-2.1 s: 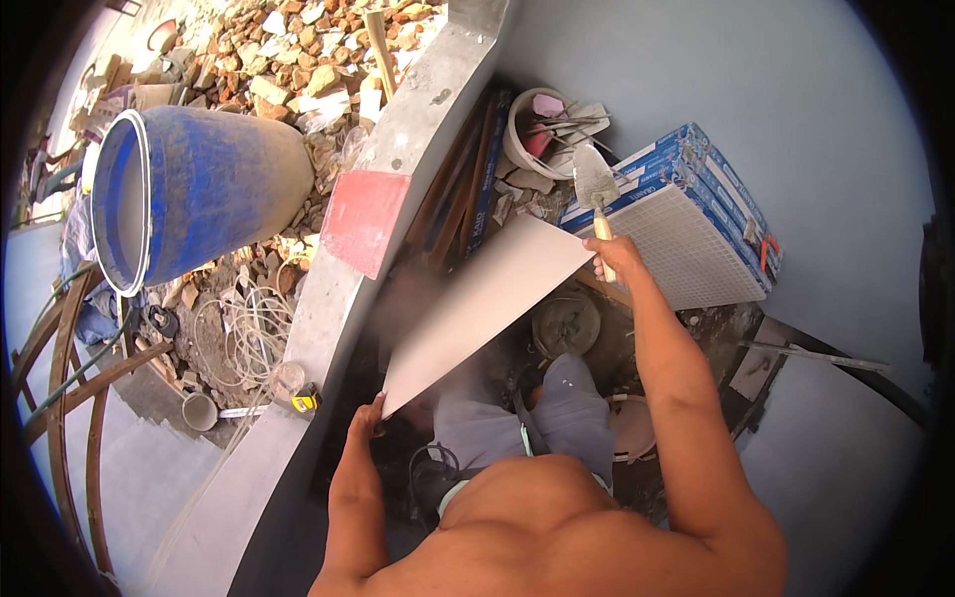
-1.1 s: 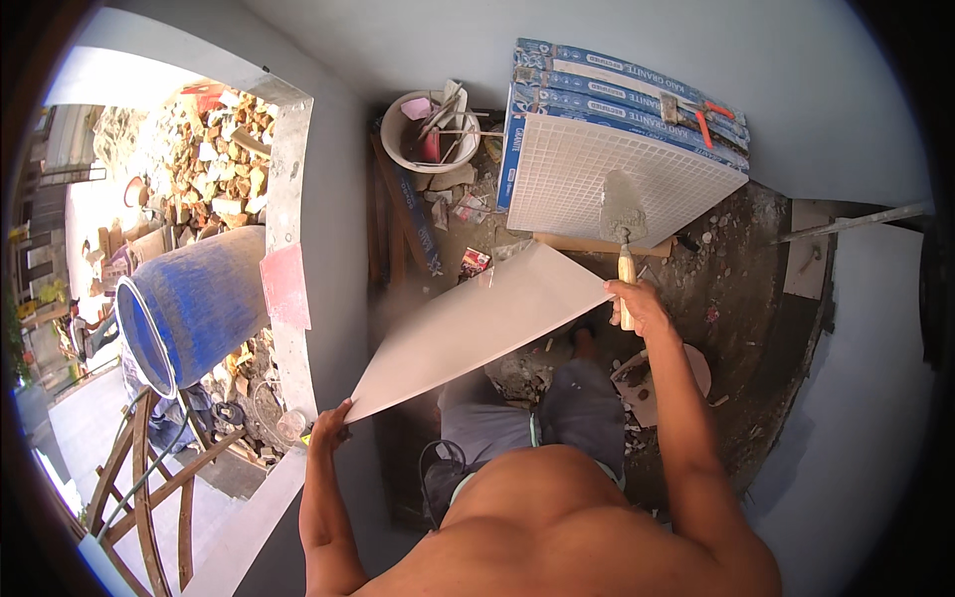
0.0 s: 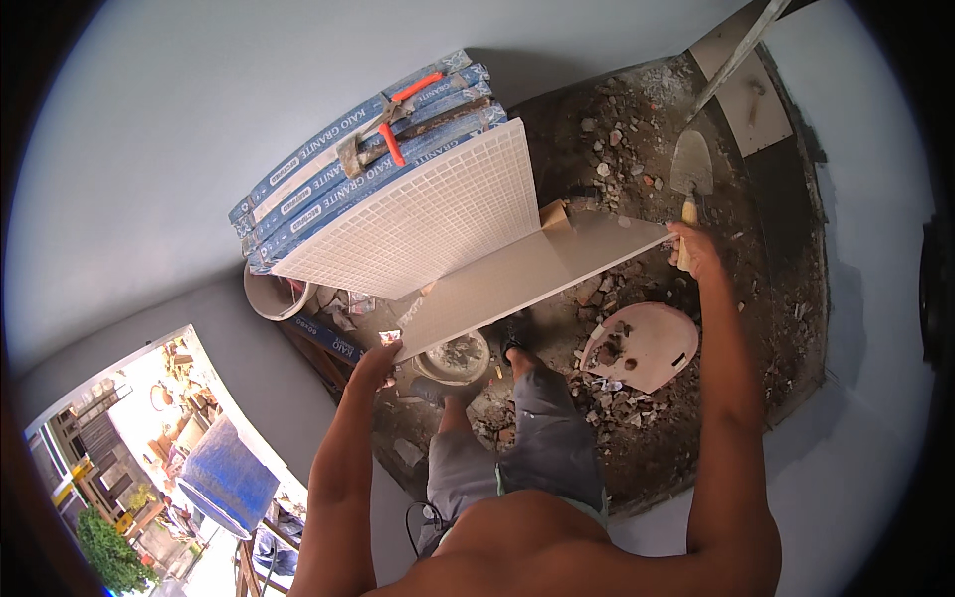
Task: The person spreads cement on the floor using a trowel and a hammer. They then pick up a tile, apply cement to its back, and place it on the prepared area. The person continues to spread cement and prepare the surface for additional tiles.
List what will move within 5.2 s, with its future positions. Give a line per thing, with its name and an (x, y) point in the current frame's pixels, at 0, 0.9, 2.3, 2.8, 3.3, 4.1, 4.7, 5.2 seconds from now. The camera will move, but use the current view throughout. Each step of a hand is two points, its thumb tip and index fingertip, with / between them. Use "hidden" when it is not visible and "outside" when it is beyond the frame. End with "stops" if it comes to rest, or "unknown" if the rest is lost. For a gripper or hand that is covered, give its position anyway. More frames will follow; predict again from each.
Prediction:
cut beige tile with cement-coated back: (530, 273) (501, 209) (493, 198) (493, 198) (493, 198) (490, 199) (503, 222) (536, 271)
wooden-handled trowel: (691, 187) (636, 83) (636, 373) (625, 387) (656, 343) (642, 62) (665, 87) (689, 175)
left hand: (400, 339)/(398, 363) (371, 427)/(375, 443) (383, 414)/(390, 422) (387, 461)/(393, 468) (382, 412)/(390, 419) (337, 267)/(344, 275) (348, 236)/(338, 248) (398, 329)/(386, 334)
right hand: (670, 221)/(676, 231) (612, 113)/(617, 124) (613, 400)/(620, 407) (603, 417)/(612, 420) (638, 376)/(643, 386) (607, 90)/(617, 103) (641, 130)/(646, 136) (668, 220)/(671, 225)

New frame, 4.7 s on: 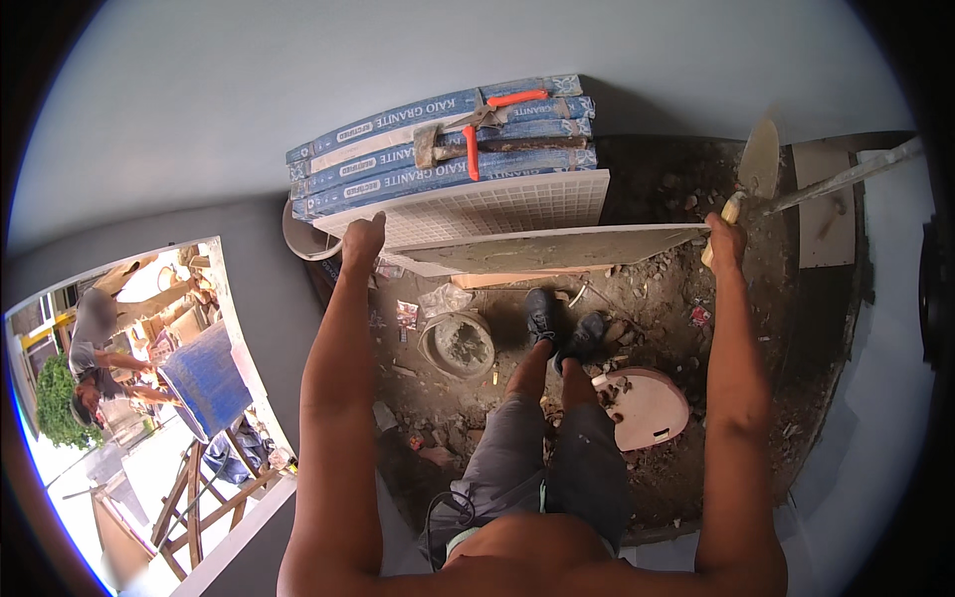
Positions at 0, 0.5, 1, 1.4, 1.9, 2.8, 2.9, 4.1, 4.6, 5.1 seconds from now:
cut beige tile with cement-coated back: (545, 249) (560, 306) (567, 312) (652, 307) (719, 253) (718, 215) (715, 213) (699, 158) (708, 165) (708, 165)
wooden-handled trowel: (749, 179) (738, 275) (747, 276) (815, 216) (856, 173) (853, 145) (852, 145) hidden hidden (903, 182)
long metal straightedge: (839, 181) (839, 181) (839, 181) (839, 181) (839, 181) (839, 181) (839, 181) (883, 156) (878, 174) (842, 182)
left hand: (388, 218)/(375, 225) (410, 322)/(396, 321) (417, 343)/(403, 360) (503, 386)/(496, 407) (603, 321)/(602, 342) (627, 252)/(628, 268) (625, 248)/(628, 263) (626, 149)/(629, 154) (628, 179)/(628, 211) (604, 304)/(593, 337)
right hand: (710, 214)/(712, 220) (701, 311)/(702, 316) (713, 312)/(716, 314) (796, 267)/(796, 271) (846, 222)/(846, 224) (837, 172)/(840, 177) (836, 171)/(839, 174) (893, 153)/(893, 152) (896, 166)/(895, 165) (871, 173)/(870, 171)

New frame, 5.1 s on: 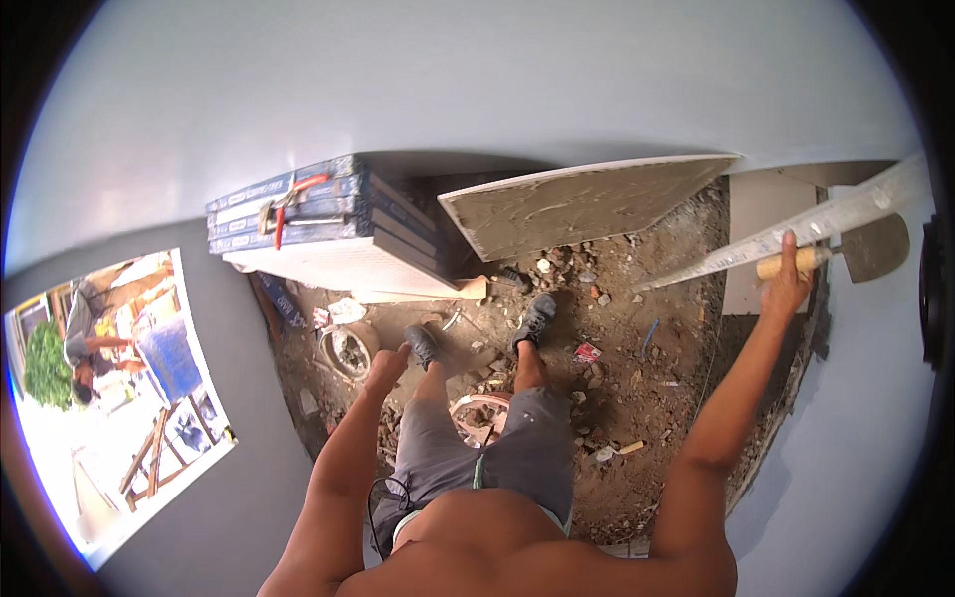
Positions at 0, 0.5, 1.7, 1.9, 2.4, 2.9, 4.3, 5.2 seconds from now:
wooden-handled trowel: (851, 251) (710, 354) (380, 358) (359, 348) (359, 347) (369, 344) (362, 292) (306, 277)
left hand: (408, 344)/(404, 368) (374, 396)/(377, 417) (320, 403)/(327, 408) (318, 372)/(324, 376) (323, 343)/(331, 349) (323, 334)/(330, 344) (328, 337)/(333, 344) (317, 337)/(322, 340)
right hand: (789, 235)/(795, 230) (679, 355)/(677, 374) (391, 369)/(398, 352) (371, 347)/(370, 332) (370, 342)/(364, 332) (379, 346)/(376, 334) (376, 307)/(381, 304) (320, 293)/(327, 289)

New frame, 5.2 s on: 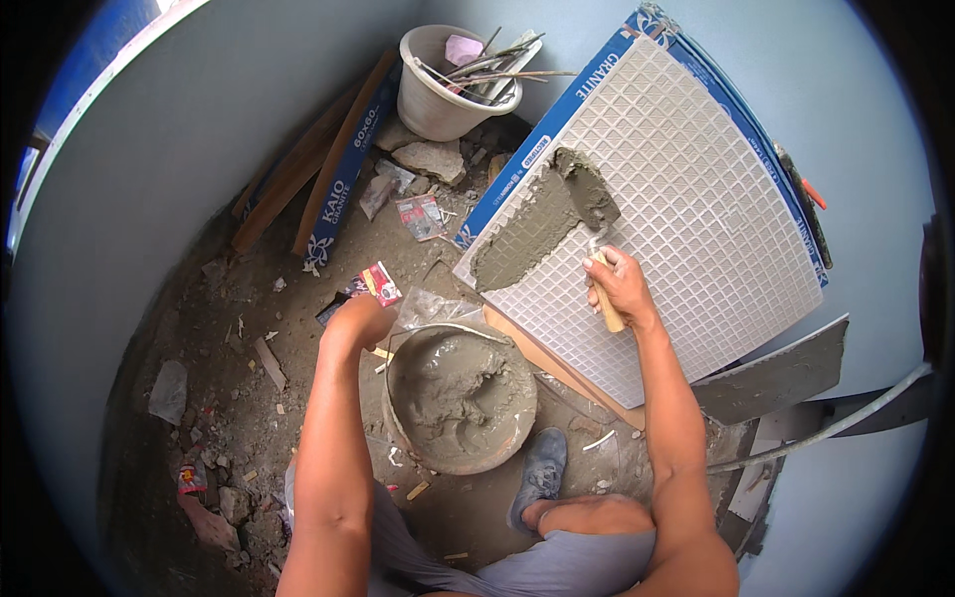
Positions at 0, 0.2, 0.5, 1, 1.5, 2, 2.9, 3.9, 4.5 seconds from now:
wooden-handled trowel: (594, 216) (635, 168) (669, 132) (738, 247) (774, 309) (795, 333) (528, 308) (513, 295) (542, 258)
left hand: (389, 315)/(381, 329) (388, 304)/(374, 320) (400, 299)/(385, 318) (393, 295)/(379, 317) (387, 285)/(368, 309) (389, 289)/(370, 316) (388, 283)/(357, 304) stops
right hand: (585, 261)/(590, 267) (627, 212)/(630, 225) (662, 160)/(657, 167) (728, 277)/(723, 272) (763, 337)/(756, 336) (775, 363)/(776, 361) (540, 347)/(549, 332) (531, 342)/(537, 317) (543, 306)/(551, 284)

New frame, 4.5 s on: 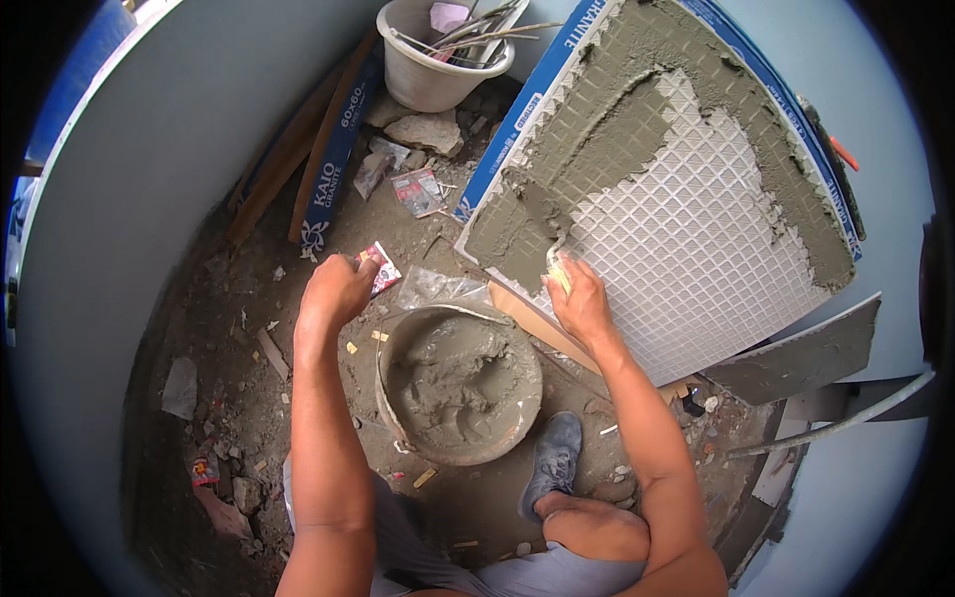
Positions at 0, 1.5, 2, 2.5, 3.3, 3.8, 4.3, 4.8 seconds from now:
wooden-handled trowel: (549, 227) (780, 254) (769, 311) (723, 322) (535, 373) (493, 358) (497, 362) (619, 386)
left hand: (377, 259)/(356, 285) (331, 213)/(333, 246) (368, 221)/(360, 250) (368, 232)/(357, 258) (331, 240)/(326, 266) (317, 232)/(314, 250) (321, 227)/(322, 274) (354, 231)/(340, 253)
right hand: (551, 280)/(561, 255) (757, 300)/(766, 292) (749, 339)/(732, 341) (695, 348)/(683, 343) (565, 421)/(574, 401) (532, 378)/(539, 361) (534, 390)/(541, 368) (616, 422)/(631, 415)

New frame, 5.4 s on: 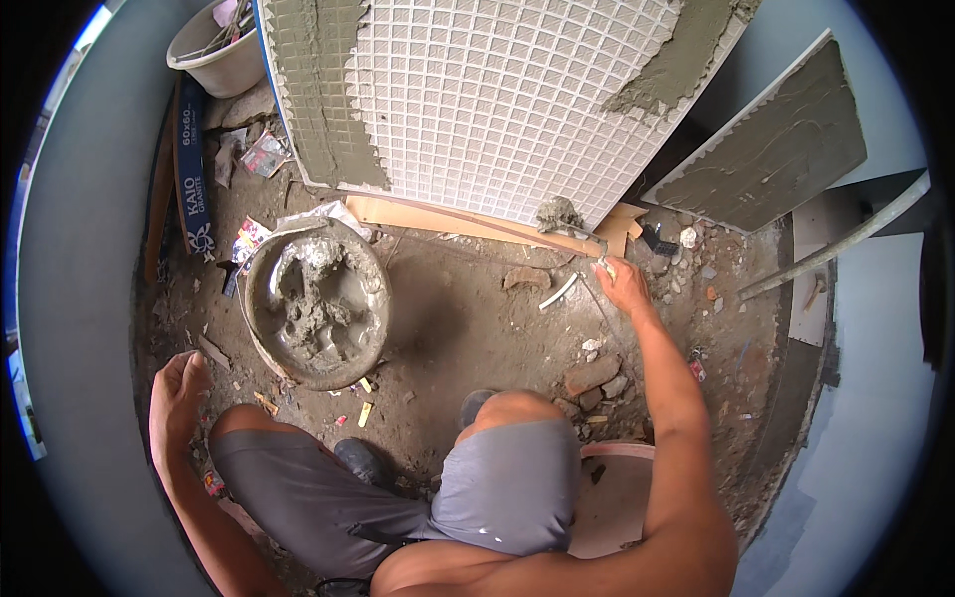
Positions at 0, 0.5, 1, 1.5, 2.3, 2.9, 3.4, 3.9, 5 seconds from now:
wooden-handled trowel: (575, 239) (714, 102) (542, 226) (682, 61) (515, 186) (745, 44) (594, 239) (747, 89) outside
left hand: (198, 354)/(207, 370) (214, 381)/(217, 374) (216, 384)/(216, 376) (219, 382)/(220, 372) (216, 383)/(214, 375) (214, 381)/(217, 373) (220, 376)/(216, 368) (224, 373)/(218, 365) (229, 376)/(224, 368)
right hand: (597, 268)/(604, 260) (705, 140)/(706, 153) (561, 268)/(573, 255) (690, 107)/(687, 116) (541, 217)/(551, 203) (721, 88)/(721, 95) (613, 276)/(620, 266) (749, 139)/(752, 141) (652, 24)/(663, 38)

